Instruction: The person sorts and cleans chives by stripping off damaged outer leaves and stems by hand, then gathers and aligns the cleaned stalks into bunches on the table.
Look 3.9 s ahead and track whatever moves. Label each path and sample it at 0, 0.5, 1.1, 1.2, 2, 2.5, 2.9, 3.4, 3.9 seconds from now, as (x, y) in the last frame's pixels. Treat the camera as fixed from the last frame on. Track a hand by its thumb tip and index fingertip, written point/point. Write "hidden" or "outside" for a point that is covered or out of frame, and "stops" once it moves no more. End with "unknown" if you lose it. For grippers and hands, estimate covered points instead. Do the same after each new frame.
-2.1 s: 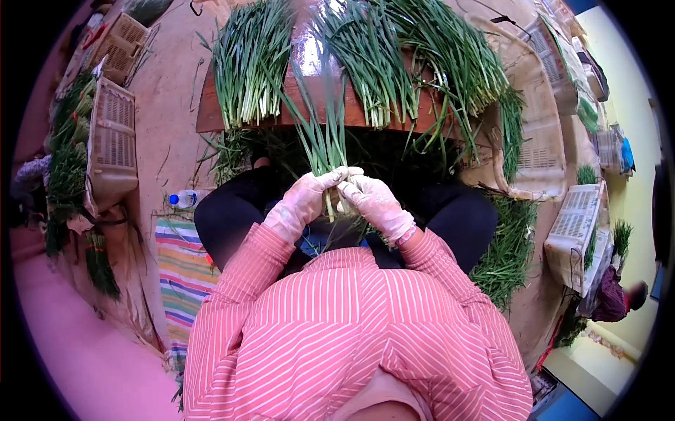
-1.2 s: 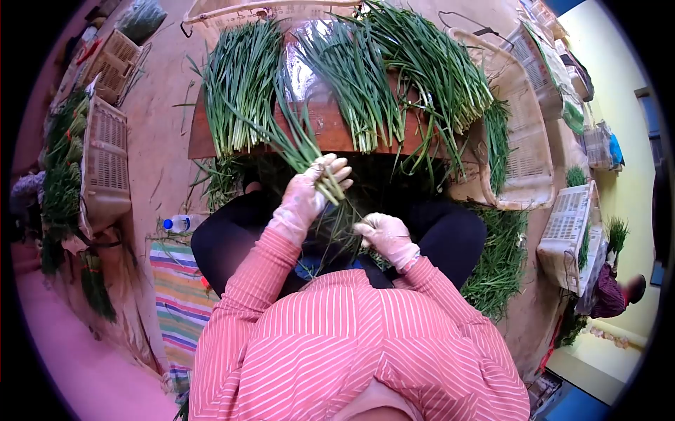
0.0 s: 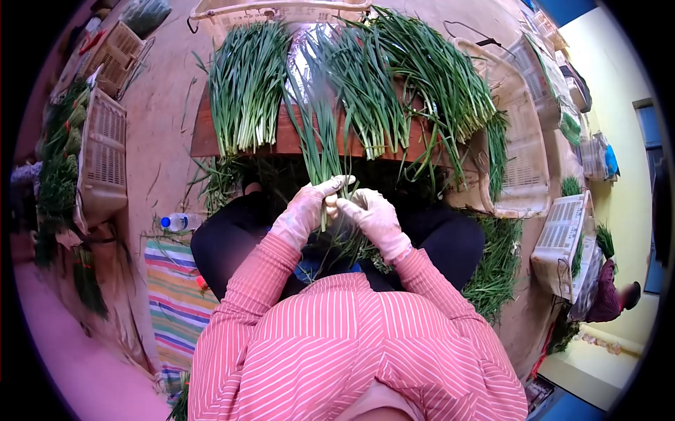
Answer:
bunch of green chives: (322, 160) (314, 157) (327, 162) (331, 166) (298, 148) (211, 78) (237, 84) hidden hidden
bunch of green chives: hidden hidden hidden hidden hidden hidden hidden (339, 138) (302, 147)
left hand: (339, 177)/(351, 180) (332, 173)/(345, 174) (342, 186)/(356, 191) (343, 187)/(360, 194) (335, 179)/(322, 177) (223, 85)/(215, 84) (254, 83)/(220, 67) (347, 164)/(358, 170) (314, 146)/(321, 145)
right hand: (341, 204)/(352, 206) (358, 205)/(361, 205) (329, 215)/(340, 223) (327, 215)/(333, 228) (326, 228)/(326, 232) (340, 213)/(344, 220) (371, 169)/(383, 177) (350, 201)/(355, 214) (364, 234)/(374, 232)

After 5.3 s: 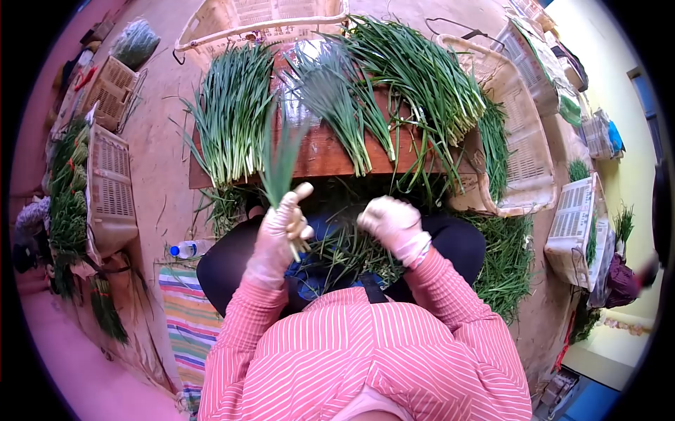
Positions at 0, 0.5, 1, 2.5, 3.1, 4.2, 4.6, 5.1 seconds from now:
bunch of green chives: (278, 181) (291, 164) (289, 169) (289, 165) (294, 169) (299, 186) (305, 190) (303, 189)
left hand: (289, 194)/(306, 187) (310, 177)/(325, 171) (311, 187)/(323, 180) (313, 188)/(322, 181) (320, 193)/(330, 183) (321, 210)/(326, 203) (323, 209)/(333, 203) (322, 219)/(327, 216)
right hand: (359, 220)/(370, 218) (359, 177)/(356, 188) (356, 167)/(378, 167) (367, 159)/(381, 160) (372, 166)/(381, 165) (336, 167)/(336, 168) (333, 197)/(338, 202) (405, 101)/(399, 99)

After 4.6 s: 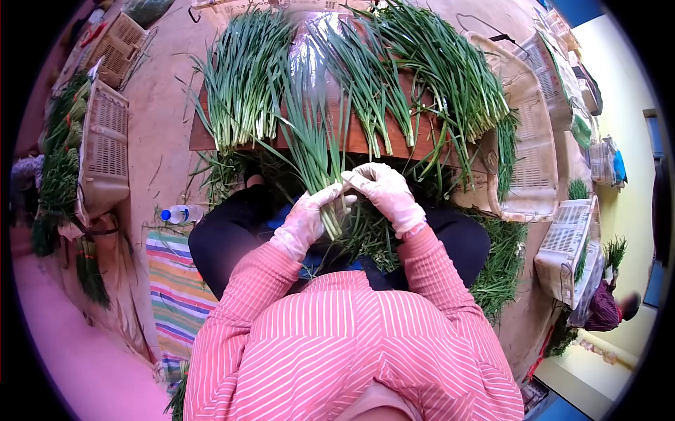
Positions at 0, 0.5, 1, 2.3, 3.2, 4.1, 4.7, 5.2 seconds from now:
bunch of green chives: (316, 163) (316, 163) (324, 157) (326, 90) (338, 125) (304, 132) (309, 125) (268, 71)
left hand: (334, 186)/(344, 181) (332, 197)/(337, 194) (337, 184)/(353, 180) (340, 84)/(347, 79) (354, 126)/(362, 126) (335, 133)/(339, 130) (341, 131)/(344, 125) (342, 112)/(343, 104)
right hand: (348, 175)/(351, 181) (438, 89)/(431, 86) (335, 212)/(331, 217) (402, 174)/(394, 164) (340, 177)/(338, 193) (364, 194)/(358, 192) (356, 204)/(355, 174) (331, 120)/(323, 117)

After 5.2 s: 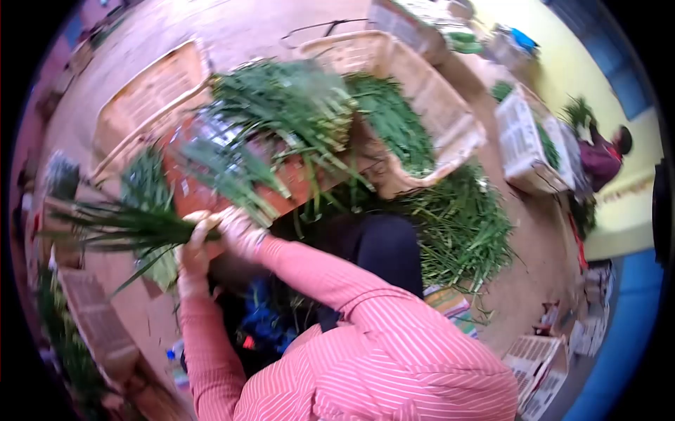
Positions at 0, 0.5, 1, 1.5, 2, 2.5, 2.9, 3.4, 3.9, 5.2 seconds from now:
bunch of green chives: (148, 226) (217, 222) (126, 252) (149, 227) hidden hidden hidden hidden hidden hidden
bunch of green chives: hidden hidden hidden hidden hidden hidden hidden (243, 262) (195, 308) (219, 265)
left hand: (206, 223)/(205, 215) (224, 212)/(227, 209) (138, 247)/(133, 245) (158, 220)/(134, 226) (154, 231)/(144, 226) (246, 276)/(250, 274) (272, 291)/(269, 286) (243, 270)/(261, 267) (208, 303)/(216, 280) (236, 266)/(251, 266)
right hand: (217, 224)/(211, 224) (249, 266)/(258, 266) (255, 285)/(261, 281) (253, 269)/(254, 262) (256, 228)/(270, 226) (287, 309)/(295, 304) (256, 235)/(278, 235) (271, 301)/(291, 303) (261, 232)/(268, 224) (265, 266)/(268, 250)

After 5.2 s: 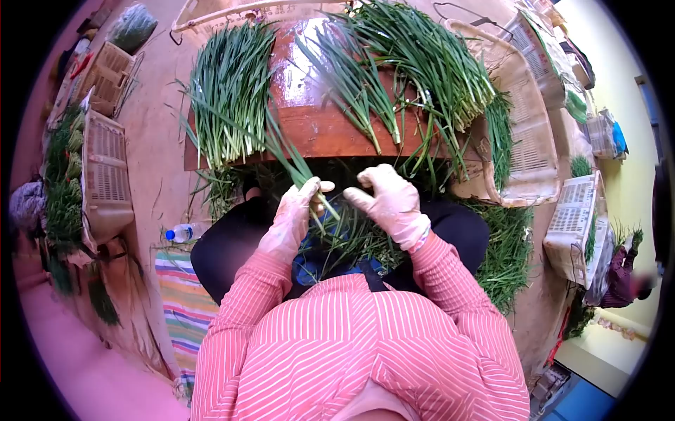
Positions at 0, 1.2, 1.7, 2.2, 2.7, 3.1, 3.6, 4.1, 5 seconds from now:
bunch of green chives: (295, 168) (289, 165) (305, 164) (309, 165) (302, 160) (307, 155) (267, 147) (276, 155) (294, 160)
left hand: (315, 178)/(328, 187) (309, 173)/(320, 170) (324, 171)/(347, 176) (333, 179)/(345, 179) (326, 177)/(337, 172) (334, 181)/(342, 177) (302, 162)/(308, 159) (302, 162)/(311, 159) (318, 175)/(330, 178)
right hand: (352, 194)/(365, 180) (377, 141)/(390, 146) (352, 212)/(361, 216) (347, 208)/(347, 214) (341, 208)/(338, 203) (331, 212)/(333, 211) (357, 202)/(352, 196) (366, 172)/(367, 161) (338, 204)/(341, 213)

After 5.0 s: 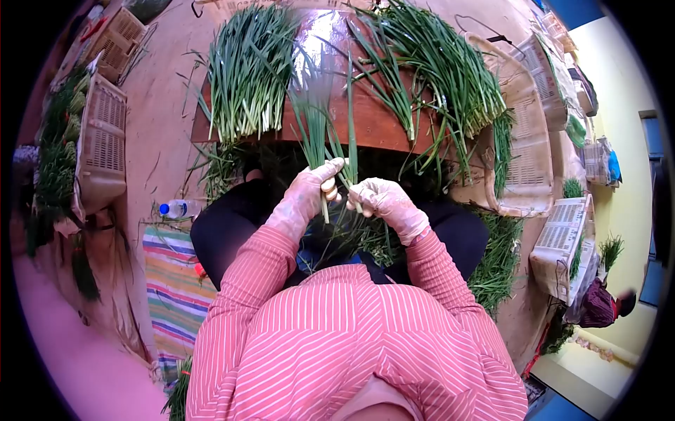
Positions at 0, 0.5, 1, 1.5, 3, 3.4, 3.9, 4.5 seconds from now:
left hand: (336, 159)/(346, 164) (335, 163)/(344, 169) (330, 167)/(336, 171) (327, 173)/(336, 173) (341, 169)/(348, 169) (332, 158)/(336, 153) (332, 157)/(336, 154) (341, 164)/(344, 161)
right hand: (355, 189)/(356, 199) (348, 193)/(350, 178) (425, 156)/(433, 137) (343, 181)/(344, 174) (364, 182)/(369, 184) (360, 212)/(368, 215) (405, 137)/(421, 135) (360, 198)/(373, 199)

